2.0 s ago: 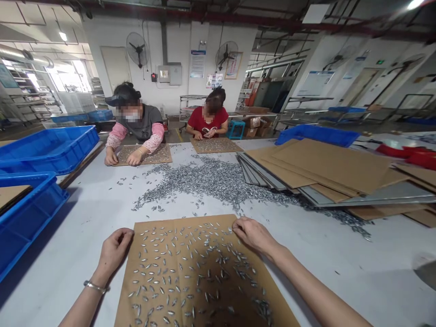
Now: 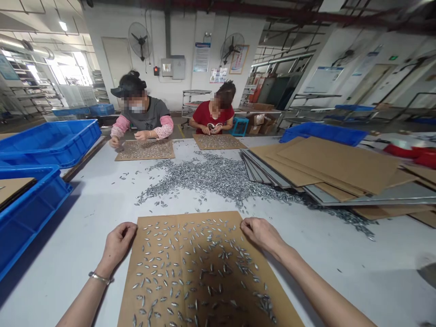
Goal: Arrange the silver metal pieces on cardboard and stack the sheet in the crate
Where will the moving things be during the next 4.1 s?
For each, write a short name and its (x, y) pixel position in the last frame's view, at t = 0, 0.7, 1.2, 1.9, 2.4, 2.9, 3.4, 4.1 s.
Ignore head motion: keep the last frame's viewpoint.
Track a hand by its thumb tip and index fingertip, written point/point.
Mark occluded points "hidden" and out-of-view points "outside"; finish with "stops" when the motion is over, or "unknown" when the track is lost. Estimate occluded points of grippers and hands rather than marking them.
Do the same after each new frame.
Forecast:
small silver metal pieces: (243, 224) (235, 220) (210, 230) (210, 232) (204, 238) (220, 238) (213, 240) (221, 240)
right hand: (246, 225)/(245, 232) (238, 223)/(237, 230) (212, 233)/(214, 241) (214, 235)/(216, 241) (206, 239)/(207, 245) (222, 237)/(224, 246) (218, 243)/(218, 250) (224, 243)/(222, 250)

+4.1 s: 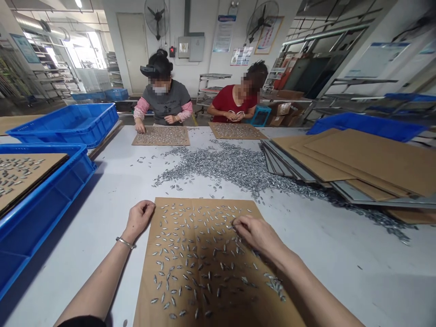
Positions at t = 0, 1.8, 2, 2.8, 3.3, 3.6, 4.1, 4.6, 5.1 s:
small silver metal pieces: (234, 223) (229, 218) (230, 217) (226, 216) (224, 214) (223, 212) (229, 213) (227, 217) (239, 215)
right hand: (237, 226)/(234, 232) (231, 217)/(235, 223) (234, 217)/(236, 224) (229, 218)/(230, 225) (227, 216)/(228, 221) (227, 214)/(227, 220) (231, 214)/(231, 221) (232, 220)/(233, 225) (242, 216)/(242, 221)

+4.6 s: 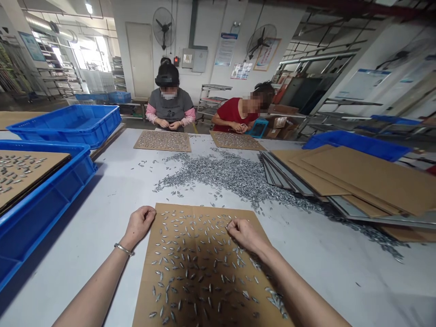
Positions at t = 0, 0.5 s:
small silver metal pieces: (228, 226) (240, 225)
right hand: (233, 230)/(234, 235) (244, 226)/(244, 232)

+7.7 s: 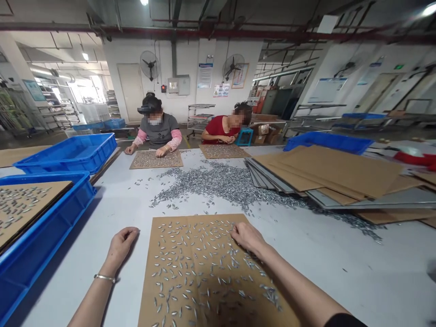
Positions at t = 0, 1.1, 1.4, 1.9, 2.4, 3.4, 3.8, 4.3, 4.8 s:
small silver metal pieces: (232, 231) (235, 238) (235, 237) (231, 242) (232, 234) (236, 244) stops
right hand: (234, 231)/(236, 238) (239, 238)/(239, 245) (238, 237)/(238, 244) (235, 242)/(235, 249) (236, 237)/(235, 243) (237, 245)/(239, 253) stops

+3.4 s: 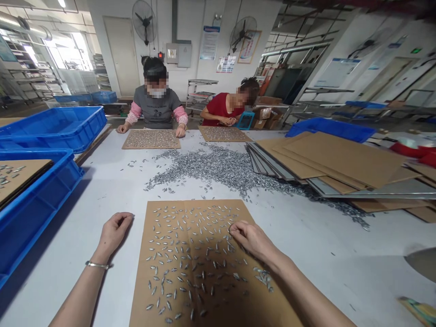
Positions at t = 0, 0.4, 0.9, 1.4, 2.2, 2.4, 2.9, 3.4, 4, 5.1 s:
small silver metal pieces: (231, 228) (228, 230) (227, 231) (227, 228) (226, 230) (225, 230) (230, 235) (237, 240) (255, 281) (233, 247)

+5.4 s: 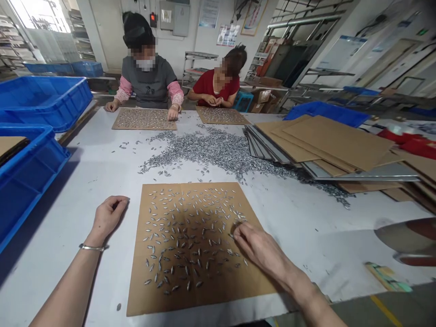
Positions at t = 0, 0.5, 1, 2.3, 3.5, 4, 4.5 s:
small silver metal pieces: (234, 232) (239, 226) (223, 221) (229, 221) (238, 209) (236, 203) (232, 193)
left hand: (127, 201)/(127, 202) (126, 201)/(126, 201) (126, 201)/(126, 202) (124, 199)/(123, 200) (186, 197)/(185, 199) (222, 194)/(225, 198) (217, 190)/(217, 195)
right hand: (237, 232)/(238, 242) (242, 228)/(239, 234) (226, 225)/(225, 231) (232, 224)/(231, 230) (244, 214)/(239, 216) (239, 205)/(236, 208) (237, 197)/(231, 201)

